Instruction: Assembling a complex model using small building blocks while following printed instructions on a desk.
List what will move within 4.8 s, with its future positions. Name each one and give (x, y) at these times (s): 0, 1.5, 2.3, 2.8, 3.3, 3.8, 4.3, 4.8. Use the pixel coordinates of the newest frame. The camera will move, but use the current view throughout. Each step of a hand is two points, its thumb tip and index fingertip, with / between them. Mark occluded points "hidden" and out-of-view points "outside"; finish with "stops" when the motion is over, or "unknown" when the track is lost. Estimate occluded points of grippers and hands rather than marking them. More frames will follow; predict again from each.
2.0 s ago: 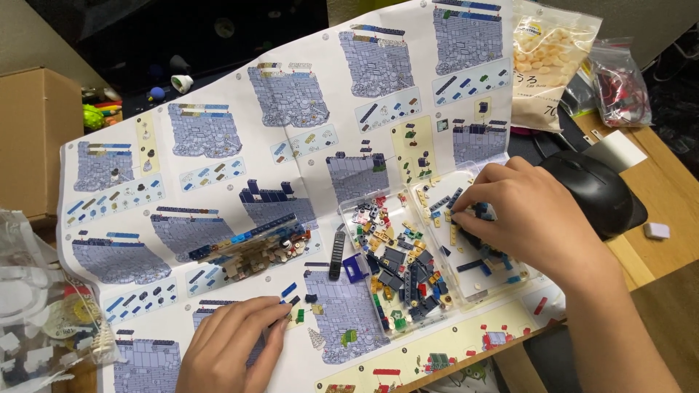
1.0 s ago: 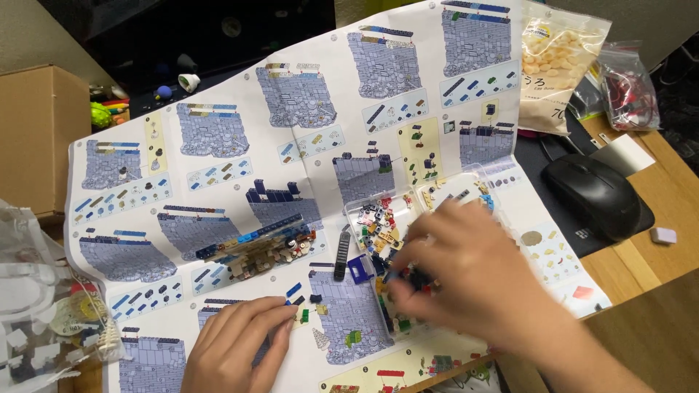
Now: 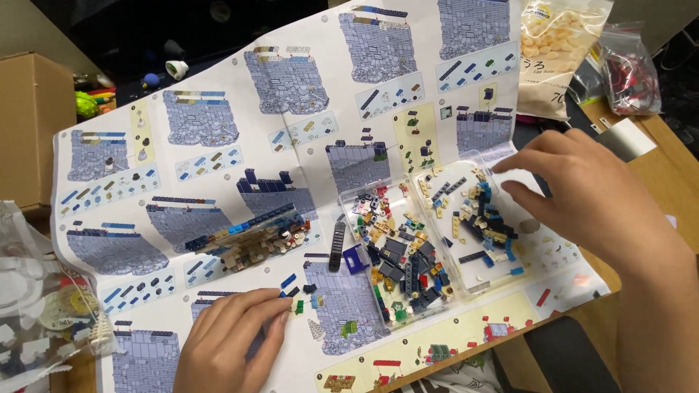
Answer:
small bright azure brick: hidden hidden hidden (333, 298) (333, 298) (304, 300) (317, 303) (317, 306)
left hand: (284, 318)/(290, 302) (282, 317)/(289, 301) (276, 315)/(283, 296) (277, 318)/(282, 300) (322, 338)/(329, 306) (302, 321)/(304, 309) (301, 324)/(304, 286) (305, 325)/(314, 300)
right hand: (509, 190)/(500, 174) (465, 188)/(469, 182) (338, 305)/(338, 295) (397, 239)/(383, 227) (502, 166)/(476, 163) (511, 180)/(481, 179) (512, 184)/(488, 183) (515, 190)/(493, 191)

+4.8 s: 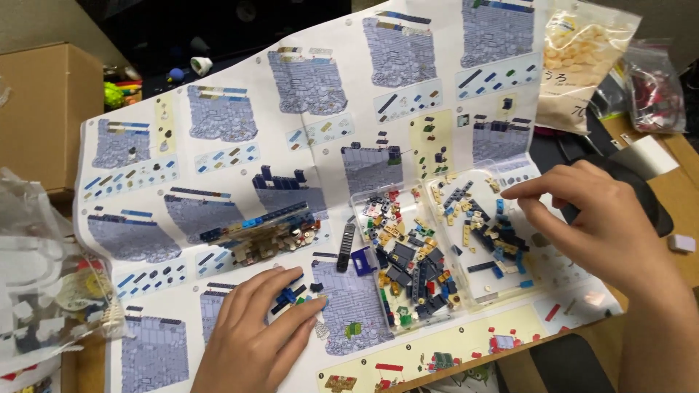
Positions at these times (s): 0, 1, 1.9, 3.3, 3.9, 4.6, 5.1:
right hand: (530, 202)/(508, 202) (515, 227)/(500, 219) (496, 279)/(499, 277) (516, 223)/(505, 210) (468, 220)/(473, 216) (325, 319)/(342, 328) (502, 259)/(499, 245)

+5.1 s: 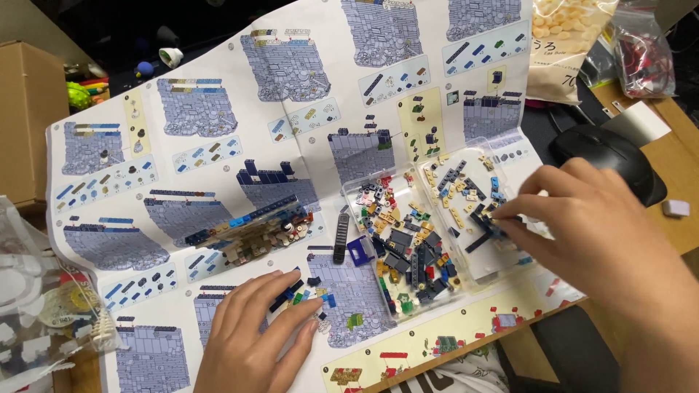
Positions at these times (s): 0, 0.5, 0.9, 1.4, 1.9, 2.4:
tiny dark grey brick: hidden hidden (480, 209) (322, 320) stops
left hand: (315, 326)/(320, 301) (314, 323)/(318, 301) (301, 315)/(302, 286) (276, 315)/(277, 276) (277, 314)/(283, 280) (277, 308)/(281, 286)
right hand: (499, 238)/(495, 224) (498, 237)/(493, 227) (489, 220)/(491, 208) (342, 291)/(350, 289) (345, 264)/(348, 242) (337, 251)/(344, 233)

